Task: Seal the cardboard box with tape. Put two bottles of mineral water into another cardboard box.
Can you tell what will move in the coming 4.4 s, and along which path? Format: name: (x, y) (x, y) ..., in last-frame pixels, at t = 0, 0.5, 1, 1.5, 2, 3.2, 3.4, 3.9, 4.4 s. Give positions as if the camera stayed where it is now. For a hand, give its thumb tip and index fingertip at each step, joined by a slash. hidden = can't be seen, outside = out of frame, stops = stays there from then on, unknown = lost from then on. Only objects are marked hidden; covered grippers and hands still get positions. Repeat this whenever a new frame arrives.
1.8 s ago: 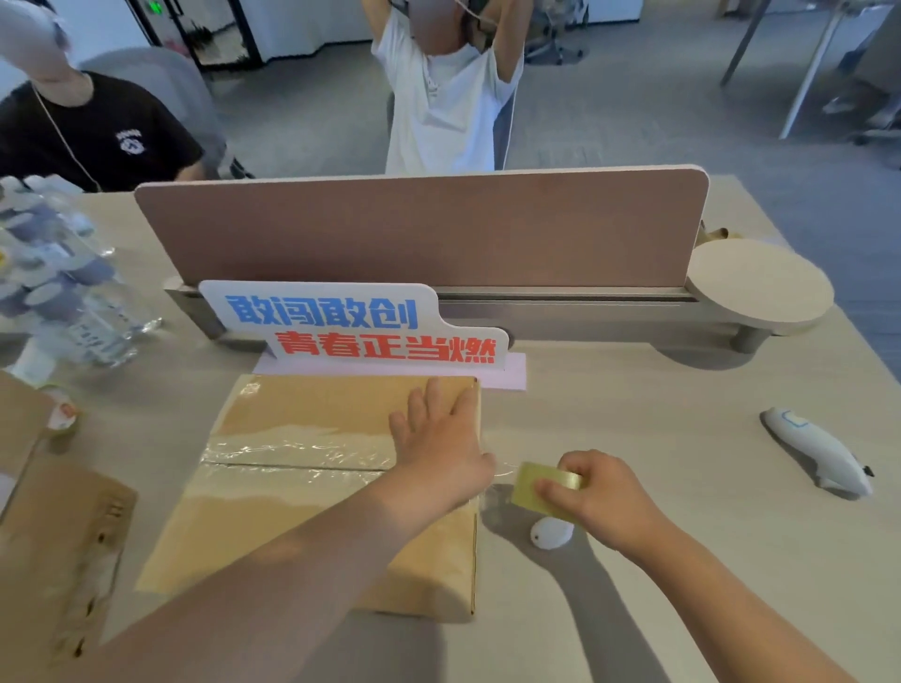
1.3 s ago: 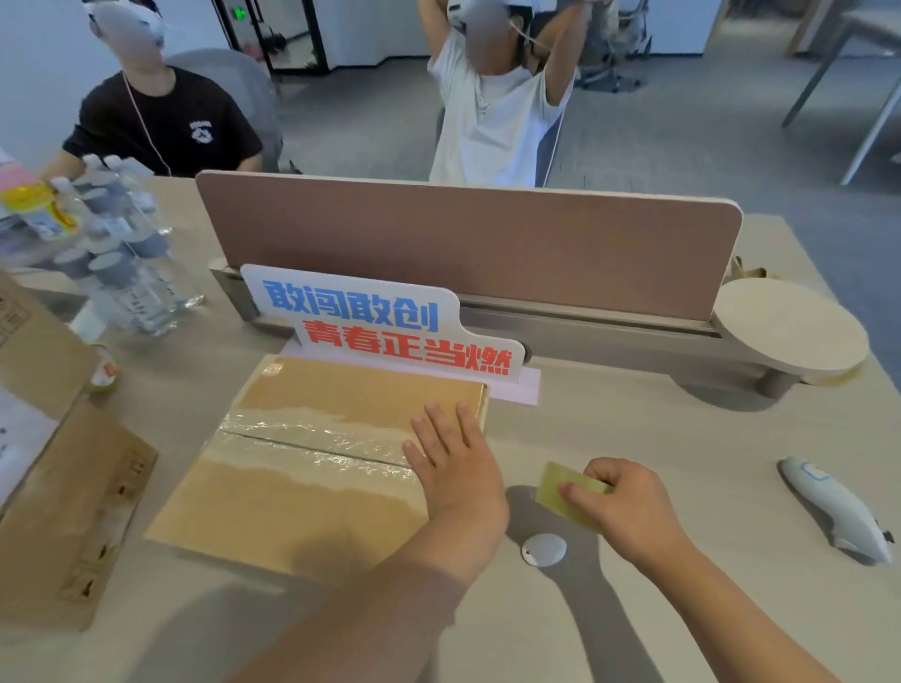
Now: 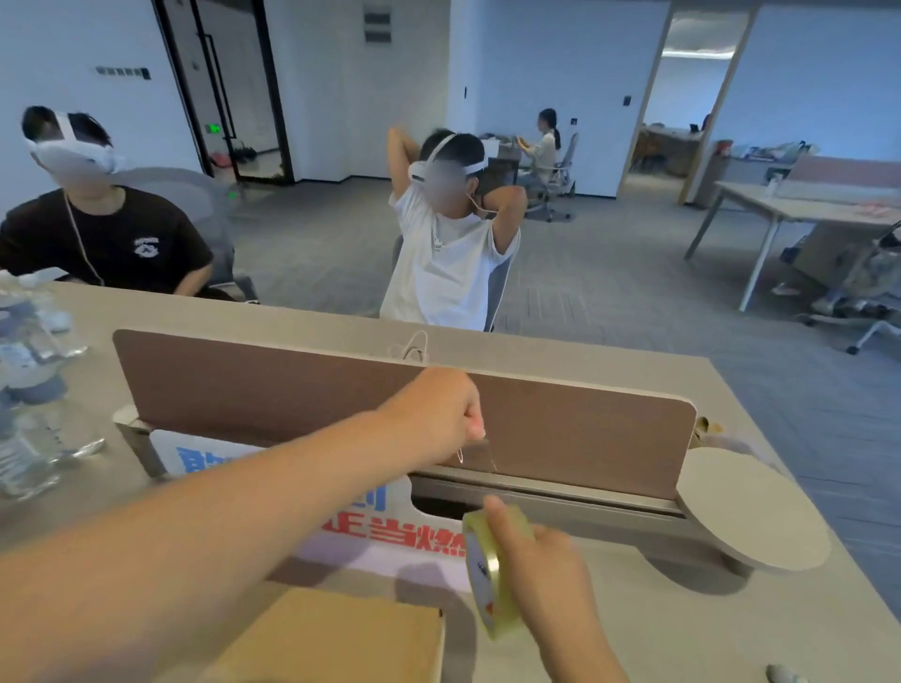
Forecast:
yellowish clear tape roll: (493, 569) (455, 460) stops
taped cardboard box: (331, 641) (331, 641) (331, 641) outside outside hidden hidden hidden hidden
left hand: (461, 428)/(477, 427) (461, 363)/(463, 366) (424, 354)/(403, 326) (186, 609)/(147, 566) (111, 658)/outside outside outside outside outside
right hand: (489, 491)/(502, 559) (464, 408)/(458, 454) (489, 551)/(479, 558) outside (377, 675)/outside outside outside outside/(1, 565) (298, 650)/(358, 650)

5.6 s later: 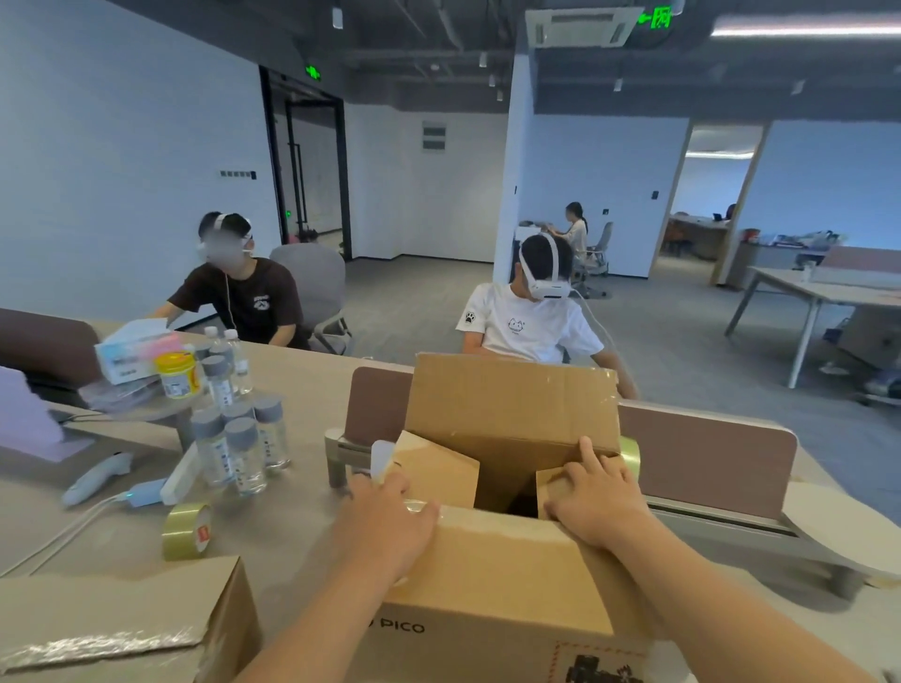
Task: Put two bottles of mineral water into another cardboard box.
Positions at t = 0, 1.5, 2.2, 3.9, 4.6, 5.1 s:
PICO cardboard box with loose flaps: (507, 556) (507, 608) (513, 608) (486, 528) stops
water bottle with grey cap: (213, 449) (213, 449) (213, 449) (213, 449) (202, 437) (194, 422)
water bottle with grey cap: (246, 456) (246, 456) (246, 456) (246, 456) (231, 445) (233, 438)
left hand: (434, 491)/(409, 475) (486, 547)/(402, 488) (337, 429)/(366, 403) (162, 438)/(167, 430) (214, 422)/(203, 405) (211, 408)/(199, 390)
right hand: (547, 492)/(560, 464) (600, 595)/(597, 582) (593, 491)/(596, 469) (345, 423)/(356, 435) (225, 417)/(239, 421) (223, 425)/(234, 417)

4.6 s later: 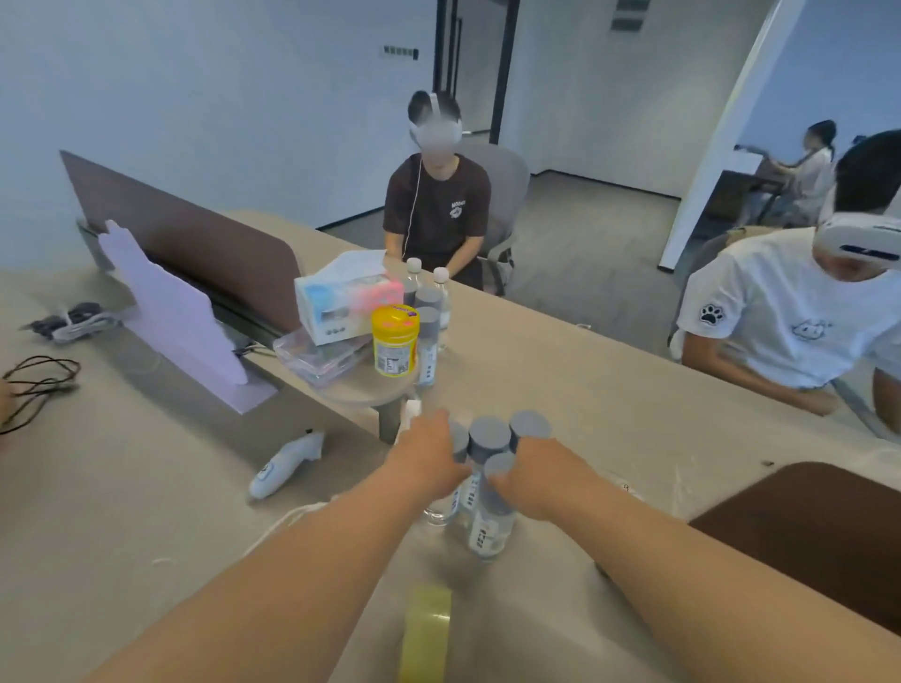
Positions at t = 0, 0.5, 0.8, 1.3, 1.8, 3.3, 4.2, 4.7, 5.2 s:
water bottle with grey cap: (446, 479) (446, 466) (536, 411) hidden outside hidden hidden hidden hidden
water bottle with grey cap: (494, 510) (520, 524) (764, 562) hidden hidden hidden hidden hidden hidden
left hand: (469, 462)/(444, 417) (476, 446)/(451, 400) (611, 375)/(550, 286) unknown
right hand: (499, 469)/(511, 473) (513, 504)/(529, 489) (736, 527)/(791, 487) unknown

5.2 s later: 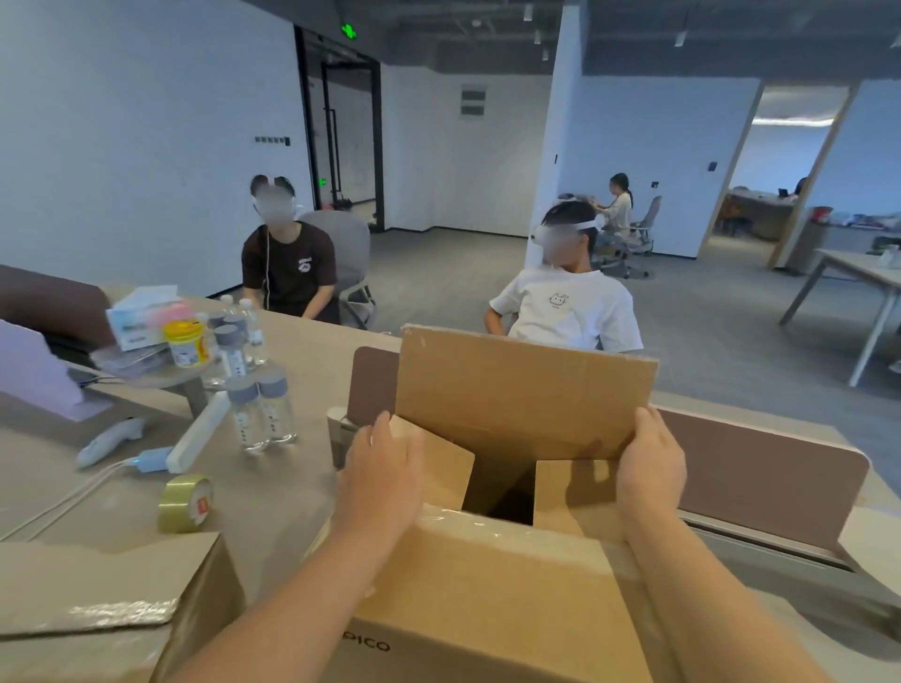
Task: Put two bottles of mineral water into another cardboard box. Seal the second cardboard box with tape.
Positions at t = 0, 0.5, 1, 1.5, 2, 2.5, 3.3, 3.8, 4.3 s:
yellowish clear tape roll: (646, 460) (646, 460) (646, 460) (646, 460) (637, 478) (670, 380) (559, 483) (483, 514) (472, 511)
PICO cardboard box with loose flaps: (507, 549) (503, 570) (501, 543) (497, 545) (531, 570) stops
left hand: (415, 427)/(386, 402) (447, 467)/(438, 506) (541, 410)/(533, 408) (568, 425)/(545, 459) (643, 415)/(638, 433) (660, 355)/(674, 358) (406, 366)/(398, 352) (330, 440)/(317, 423) (333, 465)/(321, 449)
right hand: (643, 412)/(625, 405) (630, 486)/(628, 503) (605, 491)/(607, 509) (655, 479)/(644, 476) (646, 444)/(642, 463) (678, 320)/(685, 337) (476, 401)/(522, 408) (395, 470)/(444, 449) (400, 475)/(431, 470)

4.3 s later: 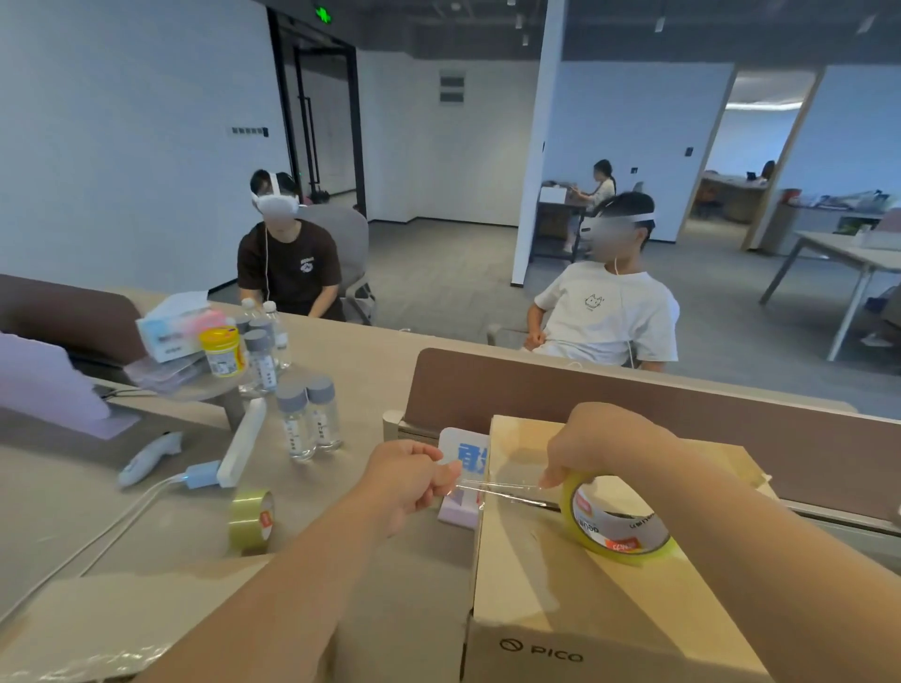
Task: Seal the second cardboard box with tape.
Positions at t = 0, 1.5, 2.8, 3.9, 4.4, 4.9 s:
yellowish clear tape roll: (619, 513) (614, 511) (603, 517) (614, 507) (665, 499) (707, 523)
left hand: (458, 474)/(440, 458) (477, 508)/(480, 499) (473, 510)/(490, 507) (503, 438)/(524, 442) (500, 439)/(523, 449) (521, 449)/(520, 431)
right hand: (541, 481)/(574, 474) (538, 481)/(577, 485) (545, 475)/(563, 474) (609, 429)/(637, 474) (606, 441)/(642, 440) (638, 484)/(656, 462)

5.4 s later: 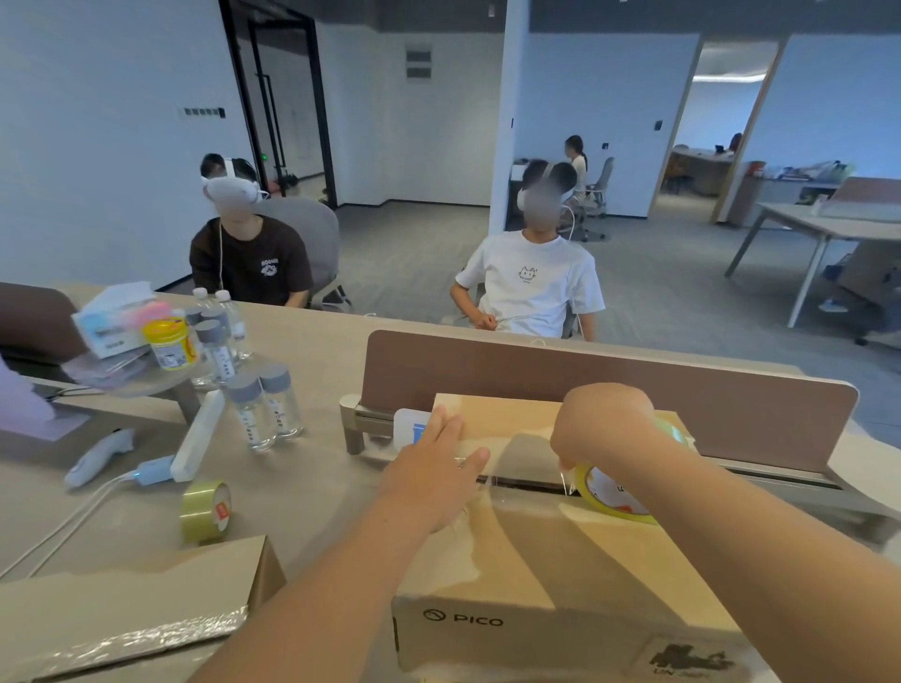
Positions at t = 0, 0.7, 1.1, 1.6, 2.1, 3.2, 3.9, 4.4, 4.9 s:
yellowish clear tape roll: (629, 479) (627, 459) (629, 455) (631, 456) (631, 454) (617, 469) (811, 517) (800, 517) (788, 517)
left hand: (482, 442)/(460, 409) (477, 437)/(463, 408) (475, 447)/(461, 412) (514, 465)/(484, 415) (527, 466)/(509, 414) (532, 459)/(527, 405) (559, 450)/(530, 408) (591, 453)/(562, 413) (615, 462)/(591, 417)
right hand: (567, 444)/(575, 438) (567, 435)/(565, 448) (565, 437)/(564, 451) (558, 438)/(561, 452) (541, 446)/(545, 437) (606, 404)/(628, 456) (687, 470)/(730, 461) (683, 465)/(736, 464) (682, 477)/(714, 460)

